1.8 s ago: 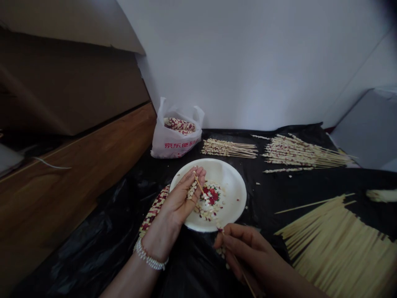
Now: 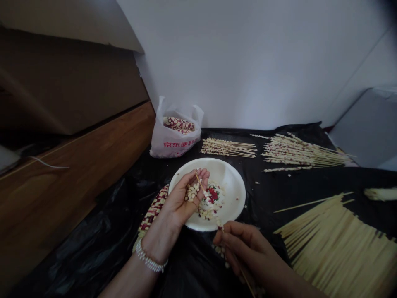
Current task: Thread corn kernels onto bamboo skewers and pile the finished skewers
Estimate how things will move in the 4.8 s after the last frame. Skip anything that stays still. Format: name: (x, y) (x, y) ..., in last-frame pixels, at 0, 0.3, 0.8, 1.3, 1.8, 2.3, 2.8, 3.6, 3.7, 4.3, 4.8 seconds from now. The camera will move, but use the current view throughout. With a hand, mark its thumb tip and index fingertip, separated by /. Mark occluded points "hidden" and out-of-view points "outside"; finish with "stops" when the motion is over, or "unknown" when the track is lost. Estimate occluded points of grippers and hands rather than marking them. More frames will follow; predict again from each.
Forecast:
bamboo skewer with corn kernels: (221, 227) (226, 221) (228, 219) (221, 230) (221, 231) (222, 230) (222, 231) (220, 228) (220, 228) (224, 225) (228, 219)
handful of corn kernels: (193, 191) (201, 197) (195, 193) (189, 192) (188, 191) (188, 191) (190, 191) (192, 190) (192, 190) (197, 194) (196, 192)
left hand: (200, 179)/(199, 167) (216, 202)/(213, 178) (203, 186)/(202, 168) (197, 181)/(191, 163) (195, 180)/(190, 163) (197, 181)/(192, 165) (199, 181)/(193, 166) (196, 175)/(196, 165) (197, 177)/(195, 165) (209, 191)/(207, 170) (206, 184)/(206, 170)
right hand: (218, 230)/(215, 246) (222, 225)/(217, 238) (225, 223)/(220, 234) (220, 233)/(215, 250) (220, 234)/(216, 251) (220, 235)/(216, 252) (222, 233)/(217, 252) (219, 233)/(217, 249) (220, 233)/(217, 249) (223, 228)/(217, 243) (225, 222)/(220, 236)

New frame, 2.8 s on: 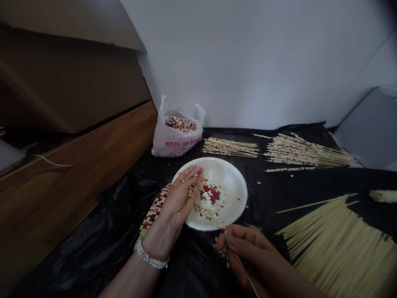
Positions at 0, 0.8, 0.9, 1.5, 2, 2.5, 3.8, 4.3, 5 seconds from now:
bamboo skewer with corn kernels: (223, 230) (222, 227) (222, 227) (226, 224) (229, 218) (223, 231) (225, 229) (225, 230) (223, 233)
left hand: (201, 181)/(195, 165) (198, 174)/(197, 165) (199, 176)/(197, 164) (211, 191)/(209, 170) (207, 183)/(208, 169) (200, 181)/(195, 162) (199, 183)/(197, 164) (197, 184)/(196, 164) (196, 176)/(194, 163)
right hand: (224, 232)/(219, 251) (221, 232)/(219, 248) (221, 232)/(219, 248) (224, 228)/(219, 243) (227, 222)/(222, 235) (222, 234)/(218, 252) (225, 236)/(221, 254) (223, 236)/(220, 253) (222, 238)/(218, 256)

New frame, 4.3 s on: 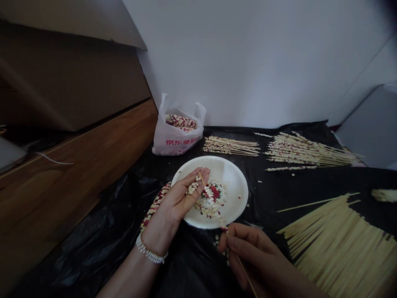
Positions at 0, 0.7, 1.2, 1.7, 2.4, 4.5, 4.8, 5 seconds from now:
bamboo skewer with corn kernels: (225, 228) (224, 232) (224, 230) (224, 230) (222, 231) (226, 223) (228, 219) (229, 218)
handful of corn kernels: (193, 187) (191, 188) (192, 190) (192, 190) (193, 192) (199, 194) (203, 196) (197, 192)
left hand: (197, 182)/(196, 162) (197, 174)/(194, 161) (200, 175)/(197, 165) (200, 175)/(198, 166) (200, 174)/(198, 166) (209, 179)/(207, 168) (209, 176)/(212, 173) (206, 183)/(205, 165)
right hand: (223, 234)/(220, 251) (223, 236)/(219, 254) (223, 233)/(219, 251) (224, 235)/(220, 253) (221, 234)/(216, 253) (225, 227)/(219, 242) (227, 222)/(221, 235) (228, 221)/(223, 234)

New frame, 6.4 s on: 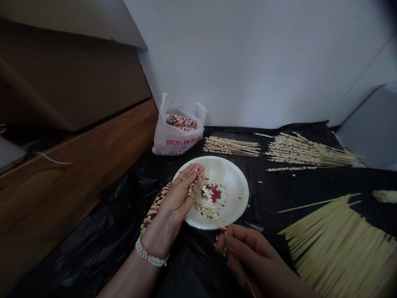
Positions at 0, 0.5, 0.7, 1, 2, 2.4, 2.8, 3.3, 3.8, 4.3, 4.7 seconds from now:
bamboo skewer with corn kernels: (223, 230) (223, 231) (223, 230) (225, 227) (225, 227) (228, 219) (226, 224) (224, 229) stops
handful of corn kernels: (191, 189) (193, 190) (193, 192) (192, 189) (196, 191) (202, 194) (198, 192) (193, 189) stops
left hand: (197, 175)/(195, 164) (199, 175)/(196, 165) (201, 175)/(198, 165) (195, 167)/(200, 164) (203, 171)/(204, 164) (209, 177)/(213, 172) unknown
right hand: (222, 233)/(217, 251) (221, 233)/(216, 252) (222, 232)/(217, 251) (222, 231)/(218, 248) (222, 230)/(219, 247) (226, 225)/(221, 238) (224, 228)/(220, 244) (221, 232)/(218, 249) stops

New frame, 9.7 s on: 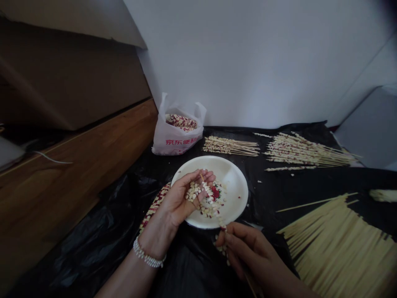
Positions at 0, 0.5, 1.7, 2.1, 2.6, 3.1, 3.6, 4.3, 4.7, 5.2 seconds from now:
left hand: (201, 173)/(206, 170) (205, 174)/(210, 170) (196, 178)/(201, 167) (190, 174)/(199, 167) (203, 181)/(205, 168) (193, 173)/(205, 170) (202, 182)/(205, 170) (198, 175)/(192, 161) (199, 180)/(194, 159) (198, 175)/(198, 168)
right hand: (221, 231)/(219, 249) (224, 225)/(220, 240) (224, 226)/(220, 242) (226, 229)/(220, 246) (224, 229)/(219, 244) (222, 229)/(218, 246) (223, 230)/(219, 247) (220, 234)/(215, 255) (220, 235)/(216, 256) (225, 236)/(219, 256)

